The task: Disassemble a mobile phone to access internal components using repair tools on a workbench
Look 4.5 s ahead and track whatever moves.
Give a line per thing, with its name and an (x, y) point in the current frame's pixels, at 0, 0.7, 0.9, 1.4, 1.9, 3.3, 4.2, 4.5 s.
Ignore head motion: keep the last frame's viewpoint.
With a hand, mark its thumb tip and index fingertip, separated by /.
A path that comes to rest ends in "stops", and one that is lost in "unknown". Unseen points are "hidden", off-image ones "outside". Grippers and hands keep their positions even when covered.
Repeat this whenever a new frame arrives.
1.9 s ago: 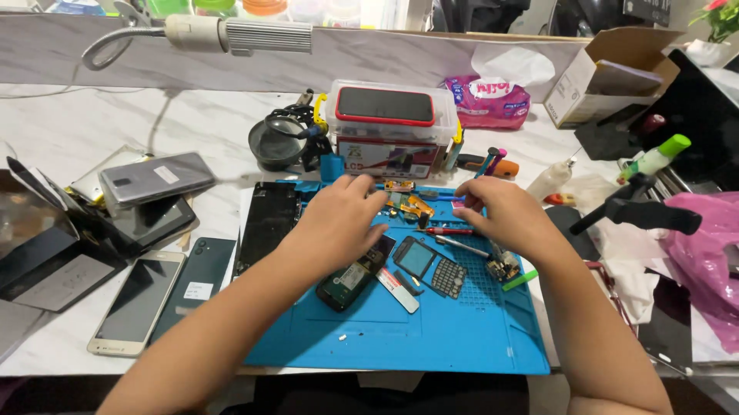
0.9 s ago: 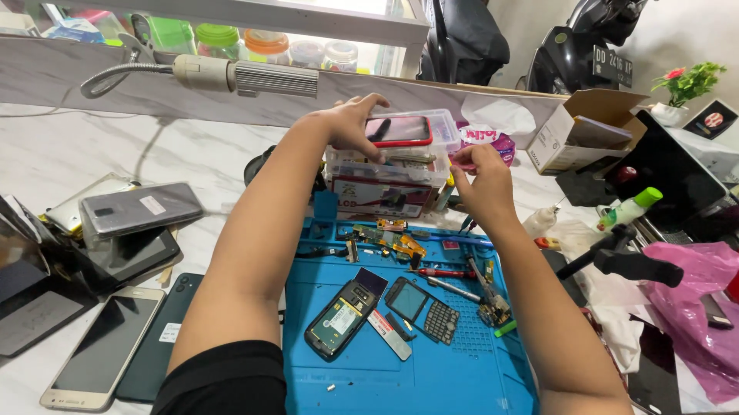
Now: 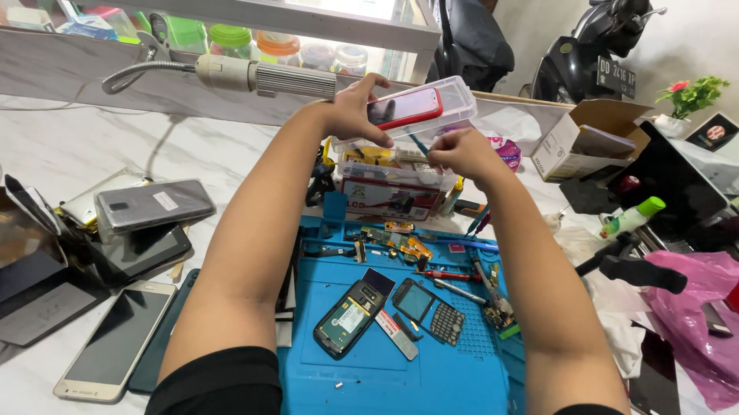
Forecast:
black opened phone with loose screen: (350, 317) (350, 317) (350, 317) (350, 317) (364, 306) stops
blue precision screwdriver: (420, 145) (516, 219) (509, 224) (425, 271) (408, 282) (398, 288) stops
clear plastic box lid: (413, 113) (430, 158) (422, 156) (405, 166) (405, 166) (405, 166) hidden hidden
smartphone in red case: (404, 108) (425, 153) (419, 150) (400, 163) (400, 163) (400, 163) hidden hidden
left hand: (390, 145)/(388, 89) (396, 189)/(407, 125) (390, 179)/(406, 124) (384, 193)/(404, 139) (366, 330)/(362, 291) (359, 334)/(360, 296) (359, 334)/(362, 295) (362, 342)/(362, 299)
right hand: (431, 160)/(428, 163) (512, 239)/(496, 233) (500, 248)/(496, 238) (417, 278)/(409, 277) (395, 294)/(423, 259) (392, 298)/(404, 277) (394, 294)/(397, 273) (398, 291)/(402, 272)

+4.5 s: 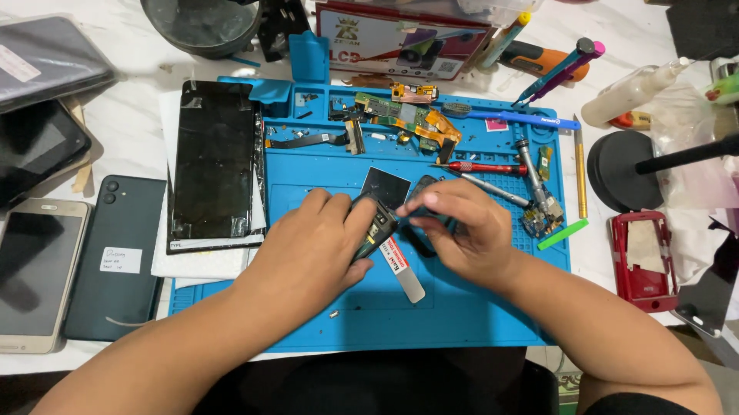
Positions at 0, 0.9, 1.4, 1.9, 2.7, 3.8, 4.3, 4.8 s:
black opened phone with loose screen: (372, 225) (373, 240) (381, 247) (380, 247) (377, 249) (368, 252) stops
blue precision screwdriver: (420, 212) (423, 236) (432, 224) (425, 207) (403, 204) (398, 211) (404, 215) (416, 205)
left hand: (364, 271)/(363, 218) (354, 279)/(364, 227) (354, 283)/(368, 242) (352, 286)/(366, 239) (354, 285)/(369, 240) (340, 293)/(355, 227) (348, 291)/(356, 233) (353, 288)/(360, 235)
right hand: (416, 213)/(427, 199) (422, 249)/(425, 240) (439, 234)/(461, 211) (425, 219)/(450, 199) (410, 218)/(410, 198) (414, 221)/(405, 203) (401, 224)/(418, 215) (413, 207)/(430, 192)

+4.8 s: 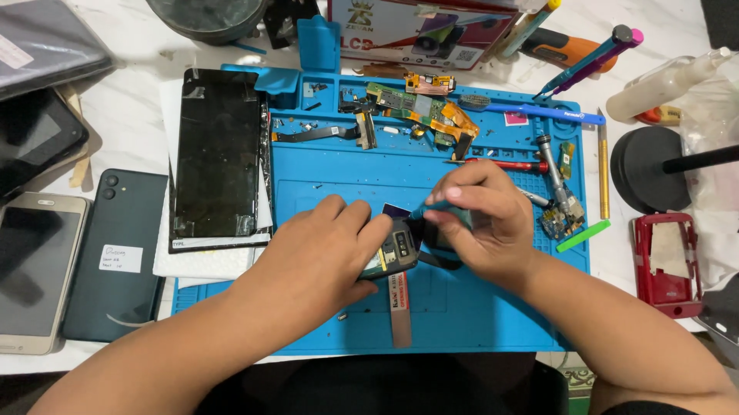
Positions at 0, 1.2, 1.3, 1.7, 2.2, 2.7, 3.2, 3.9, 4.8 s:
black opened phone with loose screen: (381, 254) (379, 250) (379, 248) (363, 258) stops
blue precision screwdriver: (434, 209) (505, 148) (508, 126) (643, 2) (632, 37) outside hidden hidden hidden
left hand: (363, 292)/(371, 238) (367, 290)/(375, 224) (366, 294)/(375, 226) (394, 237)/(417, 173) (437, 11)/outside outside outside outside (400, 6)/outside
right hand: (430, 211)/(451, 197) (497, 157)/(556, 163) (502, 134)/(545, 164) (675, 22)/outside (639, 52)/(651, 20) outside outside outside (641, 115)/(650, 81)

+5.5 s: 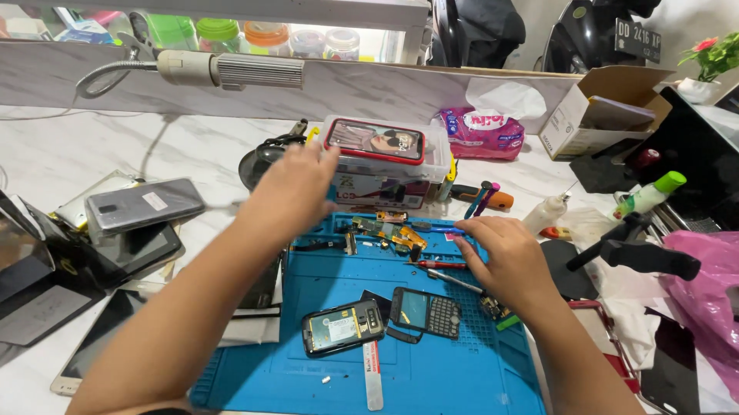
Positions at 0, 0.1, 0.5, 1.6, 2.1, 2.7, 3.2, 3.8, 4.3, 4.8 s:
black opened phone with loose screen: (343, 327) (343, 327) (362, 314) (377, 273) (389, 275) (382, 278) (342, 243) (353, 259) (349, 255) (334, 244)
left hand: (330, 212)/(333, 151) (354, 311)/(356, 260) (357, 340)/(360, 291) (380, 297)/(375, 247) (386, 294)/(379, 253) (382, 303)/(381, 250) (350, 266)/(336, 211) (370, 279)/(360, 225) (366, 278)/(356, 223) (354, 263)/(331, 209)
right hand: (460, 240)/(456, 225) (447, 247)/(442, 235) (416, 293)/(418, 294) (397, 290)/(407, 299) (410, 274)/(416, 285) (398, 286)/(411, 296) (403, 295)/(408, 300) (496, 241)/(495, 238) (493, 219)/(491, 205) (489, 220)/(487, 208)

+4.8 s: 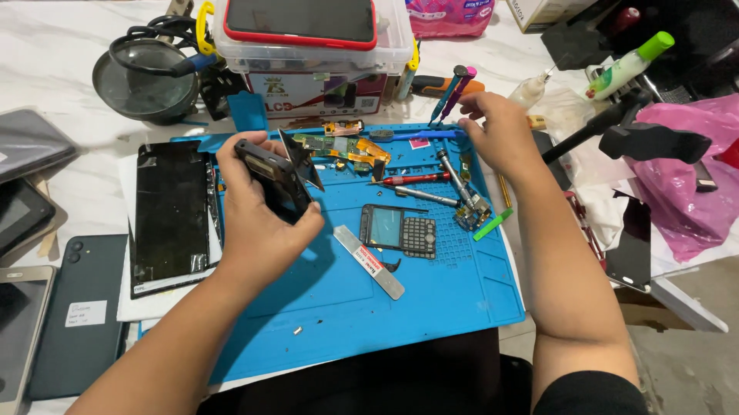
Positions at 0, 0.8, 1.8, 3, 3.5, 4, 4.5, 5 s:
red precision screwdriver: (413, 179) (402, 180) (405, 182) (459, 107) (442, 102) (434, 93) stops
left hand: (310, 206)/(262, 137) (301, 195)/(246, 133) (306, 199)/(256, 133) (312, 201)/(263, 134) (315, 205)/(266, 139) (315, 203)/(269, 139) (305, 194)/(259, 134) (302, 199)/(257, 134)
right hand: (465, 121)/(461, 105) (428, 195)/(424, 184) (425, 193)/(416, 172) (464, 101)/(466, 93) (446, 100)/(448, 82) (435, 93)/(433, 69) (475, 83)/(487, 67) (440, 114)/(447, 115)

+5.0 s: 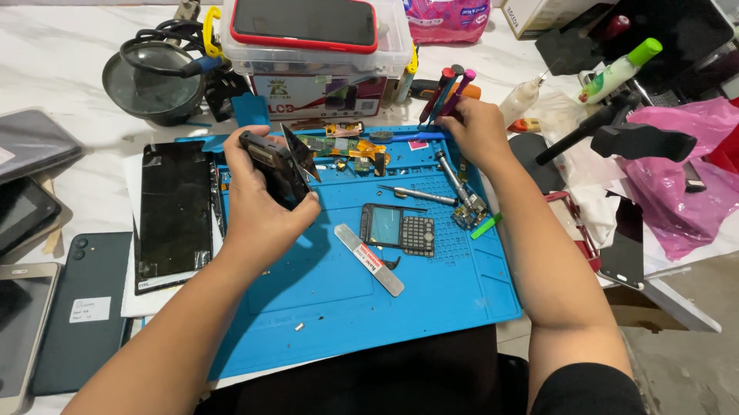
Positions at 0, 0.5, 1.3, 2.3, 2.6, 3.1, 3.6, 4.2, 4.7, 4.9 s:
black opened phone with loose screen: (278, 168) (280, 169) (283, 171) (297, 203) (297, 211) (299, 206) (304, 205) stops
purple precision screwdriver: (457, 95) (482, 79) (469, 93) (453, 96) stops
blue precision screwdriver: (446, 96) (446, 96) (446, 96) (446, 96) (443, 97) (456, 86) (523, 77) (520, 83) (482, 91) (464, 100)
left hand: (307, 196)/(265, 132) (308, 198)/(268, 132) (313, 199)/(275, 132) (291, 199)/(323, 150) (283, 164)/(330, 141) (274, 151)/(313, 140) (282, 151)/(314, 139) (303, 165)/(324, 143) (314, 210)/(318, 147) (315, 208)/(319, 144)
right hand: (439, 117)/(445, 118) (452, 99)/(452, 98) (445, 115)/(455, 101) (427, 125)/(439, 103) (429, 116)/(436, 101) (437, 110)/(440, 100) (485, 87)/(496, 77) (481, 106)/(496, 92) (475, 81)/(454, 100) (449, 101)/(458, 98)

